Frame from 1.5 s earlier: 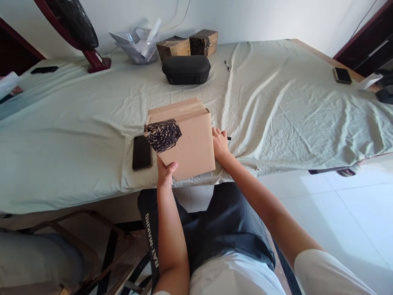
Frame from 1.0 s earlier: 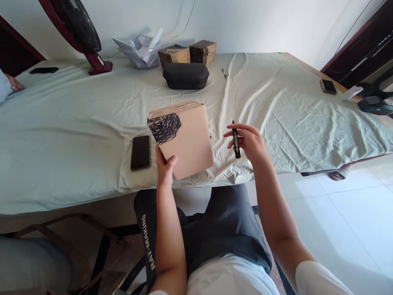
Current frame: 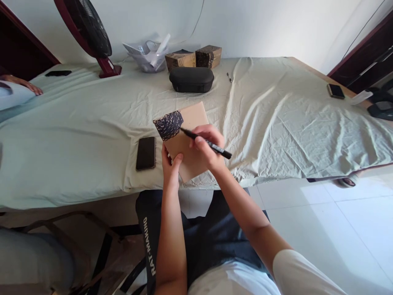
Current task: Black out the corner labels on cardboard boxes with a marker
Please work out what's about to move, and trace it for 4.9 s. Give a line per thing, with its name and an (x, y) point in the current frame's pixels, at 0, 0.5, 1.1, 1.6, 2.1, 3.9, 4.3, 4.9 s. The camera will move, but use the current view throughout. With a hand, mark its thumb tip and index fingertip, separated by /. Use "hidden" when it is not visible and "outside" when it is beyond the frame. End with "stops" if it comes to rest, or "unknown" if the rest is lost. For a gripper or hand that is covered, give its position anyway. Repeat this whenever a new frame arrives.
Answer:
cardboard box with blacked-out corner: (183, 141) (187, 140) (175, 139) (175, 141) (180, 142) (170, 134) (175, 128) (174, 128)
black marker pen: (207, 143) (240, 148) (216, 140) (211, 138) (216, 140) (225, 141) stops
black smartphone: (146, 153) (146, 153) (146, 153) (146, 153) (146, 153) hidden (130, 156) (132, 168)
left hand: (181, 153)/(168, 140) (179, 152)/(169, 139) (165, 153)/(165, 150) (162, 155)/(165, 149) (167, 157)/(164, 147) (154, 157)/(143, 152) (136, 156)/(130, 157) (155, 165)/(122, 164)
right hand: (195, 137)/(192, 137) (239, 143)/(237, 138) (221, 145)/(215, 141) (214, 140)/(211, 137) (204, 136)/(205, 135) (192, 162)/(193, 125) (194, 157)/(199, 121) (193, 157)/(198, 122)

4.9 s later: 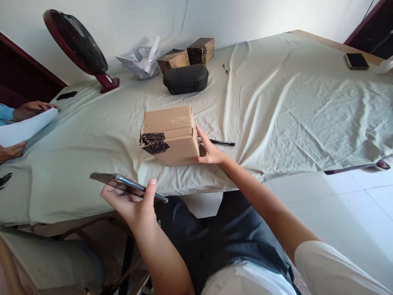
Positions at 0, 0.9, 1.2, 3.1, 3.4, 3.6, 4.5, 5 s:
cardboard box with blacked-out corner: (170, 135) (172, 135) (179, 136) hidden (191, 173) (184, 160) (196, 159) (198, 158)
black smartphone: (128, 186) (137, 172) (145, 160) (138, 179) stops
left hand: (152, 179)/(120, 181) (157, 166)/(130, 162) (157, 157)/(136, 154) unknown
right hand: (193, 162)/(195, 124) (195, 157)/(196, 123) (200, 150)/(197, 123) (202, 170)/(198, 153) (205, 183)/(196, 162) (204, 157)/(206, 142) (212, 181)/(216, 131) (214, 182)/(218, 130)

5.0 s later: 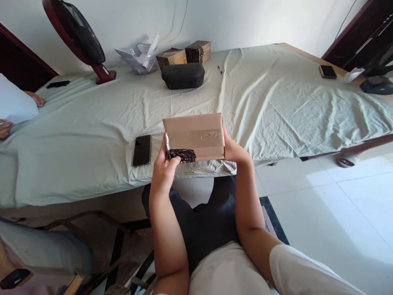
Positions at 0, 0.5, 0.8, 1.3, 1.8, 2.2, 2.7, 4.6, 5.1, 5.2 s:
cardboard box with blacked-out corner: (195, 138) (192, 136) (190, 132) (181, 138) (181, 136) (184, 136) (185, 136) hidden (159, 131) (159, 132)
black marker pen: (219, 131) (219, 131) (219, 131) (219, 131) (209, 129) (213, 128) hidden (198, 146) (231, 142) (224, 133)
left hand: (180, 154)/(175, 132) (156, 149)/(157, 141) (154, 156)/(145, 150) (180, 158)/(164, 136) (181, 154)/(163, 133) stops
right hand: (207, 160)/(212, 116) (206, 159)/(210, 116) (206, 153)/(209, 117) (205, 133)/(202, 125) (207, 130)/(206, 132) (213, 125)/(215, 131) (205, 130)/(209, 131) (186, 136)/(183, 134) (231, 133)/(229, 131) (221, 136)/(221, 128)

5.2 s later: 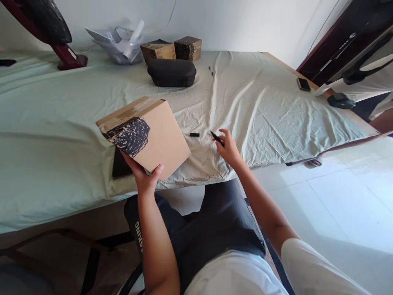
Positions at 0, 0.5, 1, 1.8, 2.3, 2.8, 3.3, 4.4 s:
cardboard box with blacked-out corner: (147, 137) (152, 138) (150, 138) (160, 131) (169, 125) (160, 129) (162, 128) (172, 136)
black marker pen: (218, 139) (203, 135) (203, 135) (212, 137) stops
black smartphone: (120, 164) (120, 164) (120, 164) (120, 164) (119, 148) (123, 146) (131, 141) (126, 168)
left hand: (163, 166)/(125, 147) (168, 169)/(133, 151) (166, 168)/(136, 153) (144, 160)/(137, 149) (126, 145)/(107, 150) unknown
right hand: (216, 142)/(215, 133) (206, 137)/(200, 133) (196, 136)/(193, 134) (182, 153)/(177, 124) (186, 141)/(182, 121) (181, 149)/(180, 123) (181, 149)/(180, 122) (204, 130)/(188, 140)

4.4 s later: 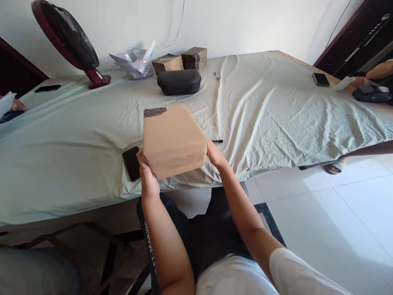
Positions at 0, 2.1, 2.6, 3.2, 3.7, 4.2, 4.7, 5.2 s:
cardboard box with blacked-out corner: (173, 141) (185, 145) (175, 148) (164, 158) (167, 156) (166, 155) (170, 152) (172, 152)
black marker pen: (217, 141) (217, 141) (217, 141) (217, 141) (209, 139) (219, 132) (197, 142) (183, 140)
left hand: (139, 162)/(151, 146) (179, 177)/(178, 165) (163, 168)/(163, 155) (161, 177)/(151, 160) (160, 174)/(148, 151) (159, 172)/(146, 149) (159, 163)/(146, 143) (159, 157)/(155, 142)
right hand: (201, 134)/(189, 144) (206, 170)/(205, 128) (189, 173)/(193, 127) (199, 146)/(184, 138) (200, 139)/(200, 137) (216, 134)/(211, 123) (172, 125)/(170, 130) (174, 136)/(168, 134)

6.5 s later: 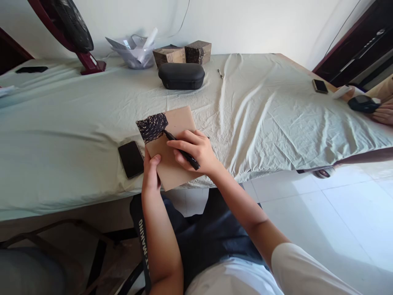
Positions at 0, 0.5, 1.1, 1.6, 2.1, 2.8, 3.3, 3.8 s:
cardboard box with blacked-out corner: (172, 147) (174, 148) (174, 148) (175, 149) (175, 149) (176, 147) (181, 140) (180, 139)
black marker pen: (182, 150) (209, 144) (219, 142) (211, 141) (215, 142) stops
black smartphone: (131, 159) (131, 159) (131, 159) (131, 159) (131, 159) (131, 159) (135, 156) (132, 138)
left hand: (159, 154)/(157, 141) (160, 155)/(158, 142) (158, 156)/(157, 143) (160, 156)/(158, 143) (159, 156)/(157, 142) (158, 149)/(161, 142) (145, 150)/(125, 147) (147, 137)/(101, 110)
right hand: (174, 150)/(166, 146) (201, 143)/(197, 136) (223, 147)/(218, 141) (210, 142)/(209, 136) (205, 139)/(204, 139) (201, 154)/(192, 129) (204, 146)/(199, 126) (202, 148)/(198, 126)

